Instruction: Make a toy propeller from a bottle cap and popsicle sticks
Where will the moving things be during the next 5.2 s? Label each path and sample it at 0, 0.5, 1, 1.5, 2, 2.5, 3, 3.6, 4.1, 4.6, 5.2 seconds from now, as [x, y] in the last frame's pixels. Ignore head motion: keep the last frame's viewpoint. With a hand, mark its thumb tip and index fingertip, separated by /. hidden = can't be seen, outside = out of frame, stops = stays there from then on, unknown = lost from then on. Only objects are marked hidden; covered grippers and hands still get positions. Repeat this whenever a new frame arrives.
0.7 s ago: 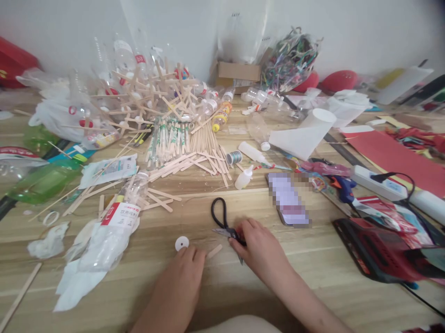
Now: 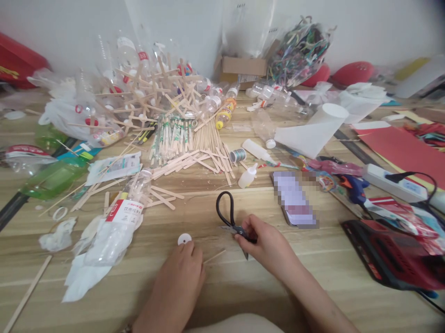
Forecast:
black-handled scissors: [238, 230] [240, 226] [243, 224] [245, 237] [236, 237] [236, 236] [228, 237] [218, 235] [225, 234] [223, 233] [221, 235]
wooden popsicle stick: [209, 261] [210, 245] [219, 261] [221, 254] [224, 244] [219, 242] stops
left hand: [194, 259]/[199, 268] [199, 244]/[204, 254] [206, 269]/[210, 271] [210, 278]/[215, 271] [208, 273]/[213, 263] [212, 293]/[219, 280] [210, 292]/[216, 281] [209, 282]/[213, 272] [215, 272]/[217, 261] [215, 271]/[216, 263] [213, 278]/[215, 270]
right hand: [240, 235]/[246, 235] [241, 230]/[250, 233] [241, 228]/[242, 227] [240, 237]/[254, 248] [232, 238]/[238, 248] [238, 240]/[241, 240] [234, 239]/[235, 239] [230, 229]/[226, 234] [229, 232]/[228, 231] [231, 230]/[228, 229] [231, 229]/[229, 234]

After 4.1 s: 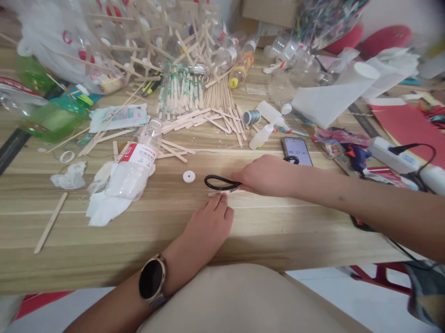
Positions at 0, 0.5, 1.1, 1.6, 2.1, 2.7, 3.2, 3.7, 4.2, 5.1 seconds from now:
black-handled scissors: [236, 185] [235, 184] [233, 186] [254, 200] [253, 199] [225, 194] [251, 201] [235, 190] [252, 194] [250, 197]
left hand: [224, 215]/[226, 208] [225, 215]/[224, 209] [224, 218]/[224, 214] [221, 224]/[221, 219] [216, 228]/[219, 234] [218, 229]/[222, 237] [217, 225]/[220, 234] [211, 197]/[211, 198] [215, 195]/[216, 203] [219, 190]/[223, 199]
right hand: [241, 183]/[239, 183] [242, 181]/[238, 182] [243, 181]/[239, 186] [243, 193]/[250, 204] [243, 193]/[254, 206] [246, 191]/[244, 203] [241, 196]/[246, 205] [244, 191]/[241, 194] [246, 194]/[245, 194] [238, 194]/[243, 206]

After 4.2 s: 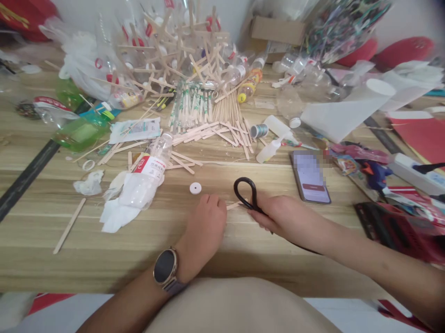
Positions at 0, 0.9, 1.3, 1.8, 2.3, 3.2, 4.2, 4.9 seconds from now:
black-handled scissors: [257, 210] [255, 214] [253, 213] [250, 208] [245, 212] [243, 208] [252, 208] [257, 217]
wooden popsicle stick: [234, 205] [225, 206] [226, 206] [227, 203] [229, 198] [225, 193] [228, 194] [229, 194]
left hand: [220, 209]/[221, 217] [224, 205]/[228, 213] [225, 204]/[229, 219] [222, 207]/[228, 217] [220, 211]/[233, 208] [213, 209]/[224, 198] [220, 208]/[229, 195] [224, 211]/[232, 195]
right hand: [252, 210]/[250, 210] [243, 210]/[248, 222] [241, 208]/[235, 211] [242, 206]/[243, 208] [257, 203]/[251, 214] [241, 201]/[242, 214] [241, 202]/[246, 224] [242, 202]/[245, 228]

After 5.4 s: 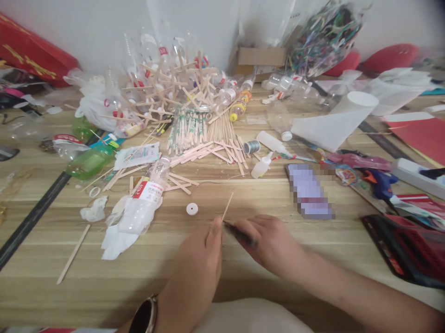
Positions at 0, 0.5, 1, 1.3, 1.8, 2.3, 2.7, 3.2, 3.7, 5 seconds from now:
black-handled scissors: [243, 237] [243, 232] [248, 244] [246, 235] [246, 243] [246, 239] [257, 243] [245, 243] [243, 243] [246, 239]
left hand: [215, 235]/[222, 220] [214, 235]/[222, 220] [212, 237]/[222, 221] [213, 236]/[222, 220] [211, 234]/[219, 218] [211, 236]/[221, 213] [215, 222]/[219, 222] [217, 227]/[224, 239] [215, 231]/[224, 235] [213, 238]/[219, 226]
right hand: [233, 228]/[239, 248] [232, 230]/[238, 245] [233, 226]/[234, 254] [234, 228]/[238, 251] [230, 224]/[231, 253] [225, 224]/[228, 246] [243, 233]/[237, 236] [244, 232]/[232, 235] [244, 230]/[234, 232] [230, 229]/[239, 257]

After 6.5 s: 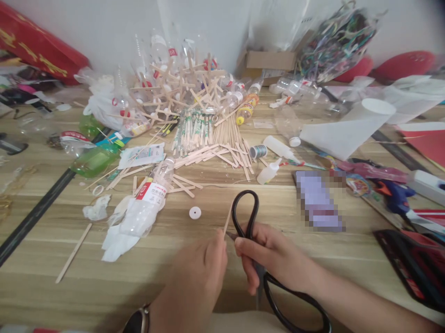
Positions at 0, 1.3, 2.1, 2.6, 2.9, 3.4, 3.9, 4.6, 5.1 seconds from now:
black-handled scissors: [254, 257] [254, 240] [247, 236] [251, 256] [255, 251] [263, 261] [260, 247] [262, 252] [258, 252]
left hand: [218, 245]/[225, 233] [219, 226]/[221, 226] [218, 239]/[223, 241] [224, 248]/[231, 243] [226, 252]/[232, 245] [224, 255]/[234, 248] [228, 243]/[232, 245] [221, 226]/[224, 233] [217, 243]/[224, 240]
right hand: [235, 236]/[238, 269] [242, 237]/[242, 252] [239, 236]/[234, 240] [246, 243]/[244, 257] [241, 244]/[244, 267] [242, 244]/[253, 286] [242, 242]/[248, 268] [244, 247]/[247, 273] [238, 248]/[239, 268]

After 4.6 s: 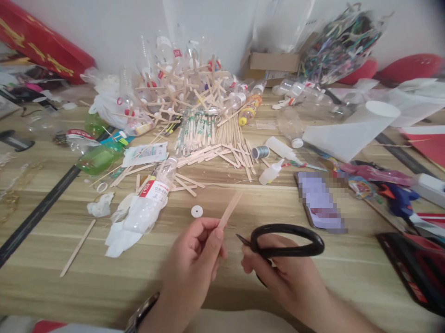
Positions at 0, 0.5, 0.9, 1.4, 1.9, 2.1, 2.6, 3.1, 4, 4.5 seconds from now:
black-handled scissors: [264, 251] [261, 250] [265, 257] [264, 260] [263, 259] [264, 260] [264, 261] [261, 256] [263, 248] [257, 253]
wooden popsicle stick: [222, 225] [230, 231] [239, 243] [236, 241] [236, 240] [235, 241] [236, 241] [239, 238] [235, 229] [233, 230]
left hand: [224, 224]/[227, 231] [220, 241]/[227, 237] [224, 260]/[236, 247] [226, 255]/[233, 248] [225, 253]/[233, 248] [225, 253]/[233, 248] [227, 255]/[235, 249] [228, 258]/[237, 253] [225, 245]/[233, 250] [225, 246]/[232, 250]
right hand: [246, 245]/[249, 271] [241, 246]/[242, 266] [246, 254]/[240, 263] [245, 254]/[241, 270] [244, 255]/[242, 270] [246, 257]/[242, 269] [246, 256]/[243, 270] [246, 248]/[250, 280] [244, 243]/[244, 257] [240, 238]/[244, 266]

